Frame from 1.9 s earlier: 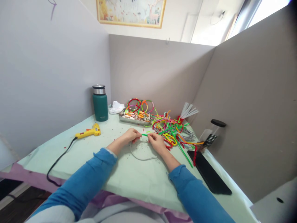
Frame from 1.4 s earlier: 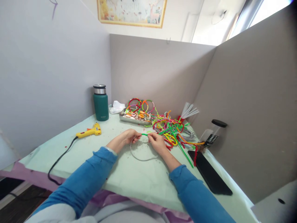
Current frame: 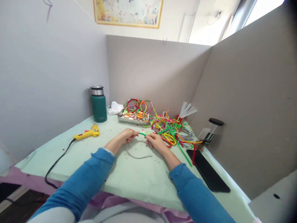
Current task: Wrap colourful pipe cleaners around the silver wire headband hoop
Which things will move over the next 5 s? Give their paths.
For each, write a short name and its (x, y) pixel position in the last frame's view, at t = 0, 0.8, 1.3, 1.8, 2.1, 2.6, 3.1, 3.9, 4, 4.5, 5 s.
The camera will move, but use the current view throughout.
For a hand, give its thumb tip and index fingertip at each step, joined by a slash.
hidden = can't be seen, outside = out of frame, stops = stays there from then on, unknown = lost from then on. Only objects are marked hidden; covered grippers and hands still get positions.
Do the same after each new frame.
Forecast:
silver wire headband with green and purple wrapping: (138, 133) (146, 127) (149, 126) (165, 136) (166, 137) (149, 137) (147, 141) (149, 141) stops
bent red pipe cleaner: hidden hidden hidden hidden hidden (152, 139) (152, 139) (152, 139) (152, 139) (153, 133) (154, 114)
left hand: (141, 133)/(137, 135) (150, 126)/(146, 129) (154, 126)/(148, 128) (167, 138)/(162, 135) (168, 137)/(163, 137) (151, 137)/(145, 141) (149, 140)/(144, 143) (152, 140)/(146, 143) stops
right hand: (146, 137)/(146, 140) (150, 132)/(150, 137) (156, 144)/(154, 140) (166, 177)/(161, 166) (171, 159)/(165, 160) (153, 140)/(151, 146) (152, 142)/(151, 148) (171, 127)/(171, 134) (170, 129)/(171, 135) (153, 134)/(152, 136) (158, 109)/(157, 113)

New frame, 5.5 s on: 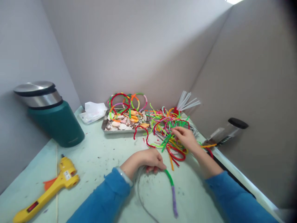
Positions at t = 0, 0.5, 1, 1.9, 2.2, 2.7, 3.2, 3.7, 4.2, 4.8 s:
long red pipe cleaner: hidden hidden hidden hidden (189, 122) (201, 110) hidden hidden hidden (179, 93)
curved red pipe cleaner: (156, 125) (156, 125) (150, 106) (151, 130) (153, 138) stops
right hand: (172, 131)/(171, 133) (185, 143)/(181, 146) (152, 105)/(149, 107) (166, 138)/(161, 136) (186, 128)/(186, 129) (210, 113)/(206, 112) (182, 115)/(182, 114) (164, 112)/(163, 113) (165, 114)/(163, 114) (183, 82)/(184, 82)

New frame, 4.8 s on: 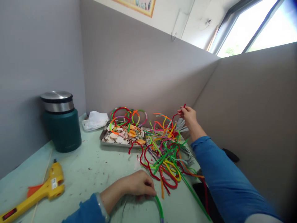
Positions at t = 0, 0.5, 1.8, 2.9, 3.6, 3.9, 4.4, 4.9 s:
silver wire headband with green and purple wrapping: (155, 196) (156, 194) (149, 187) stops
long red pipe cleaner: (176, 115) (180, 102) (154, 156) (166, 154) (165, 157) (165, 156) (161, 167) (158, 156)
left hand: (157, 196)/(152, 198) (156, 194)/(154, 197) (150, 160)/(148, 166) (151, 167)/(149, 169) (148, 162)/(146, 165) (149, 159)/(148, 159) (147, 156)/(144, 154) (152, 165)/(152, 158)
right hand: (181, 107)/(181, 107) (186, 101)/(185, 102) (153, 160)/(150, 158) (168, 151)/(168, 154) (183, 148)/(184, 152) (183, 148)/(184, 152) (177, 150)/(177, 152) (175, 150)/(176, 152)

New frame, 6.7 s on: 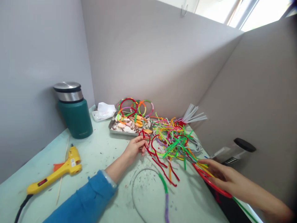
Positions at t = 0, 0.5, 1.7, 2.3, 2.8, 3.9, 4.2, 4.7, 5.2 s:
long red pipe cleaner: (159, 164) (152, 168) (158, 167) (154, 168) (151, 170) (152, 173) (151, 176) (149, 174) (142, 177)
red-handled scissors: (204, 175) (171, 155) (161, 154) (161, 155) (172, 152) hidden hidden hidden (176, 155)
left hand: (148, 141)/(149, 139) (145, 138)/(147, 141) (148, 141)/(149, 145) (148, 142)/(147, 142) (148, 139)/(147, 143) (153, 145)/(153, 146) (152, 145)/(152, 147) (152, 145)/(150, 145) (151, 143)/(150, 144)
right hand: (207, 174)/(201, 161) (166, 153)/(163, 146) (167, 157)/(161, 147) (165, 157)/(160, 149) (174, 152)/(173, 144) (154, 137)/(153, 142) (154, 138)/(154, 143) (152, 140)/(155, 146) (151, 140)/(154, 146)

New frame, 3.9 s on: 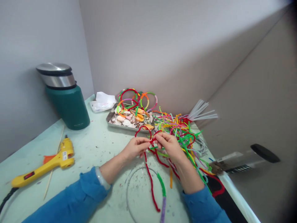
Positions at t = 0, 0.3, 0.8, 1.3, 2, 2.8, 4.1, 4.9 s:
long red pipe cleaner: (150, 175) (148, 178) (146, 175) (139, 177) (132, 175) (119, 183) (122, 155) (124, 159)
left hand: (154, 144)/(153, 145) (152, 144)/(152, 146) (152, 143)/(151, 143) (152, 141)/(150, 142) (151, 140)/(150, 145) (148, 149)/(146, 150) (152, 142)/(150, 149) (151, 143)/(147, 143)
right hand: (156, 135)/(154, 140) (155, 136)/(155, 141) (152, 138)/(156, 145) (151, 138)/(154, 144) (152, 139)/(153, 143) (150, 144)/(149, 147) (153, 138)/(153, 142) (149, 141)/(151, 144)

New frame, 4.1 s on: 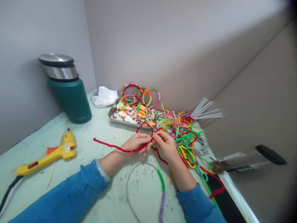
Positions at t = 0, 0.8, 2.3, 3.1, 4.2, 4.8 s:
long red pipe cleaner: (123, 150) (125, 154) (126, 147) (126, 153) (151, 171) (133, 176)
left hand: (154, 138)/(151, 145) (152, 139)/(148, 139) (150, 140)/(148, 141) (153, 141)/(150, 140) (151, 140)/(150, 142) (154, 143)/(154, 143)
right hand: (154, 135)/(154, 139) (151, 137)/(152, 140) (150, 140)/(151, 142) (152, 137)/(153, 140) (153, 135)/(152, 139) (157, 134)/(157, 139)

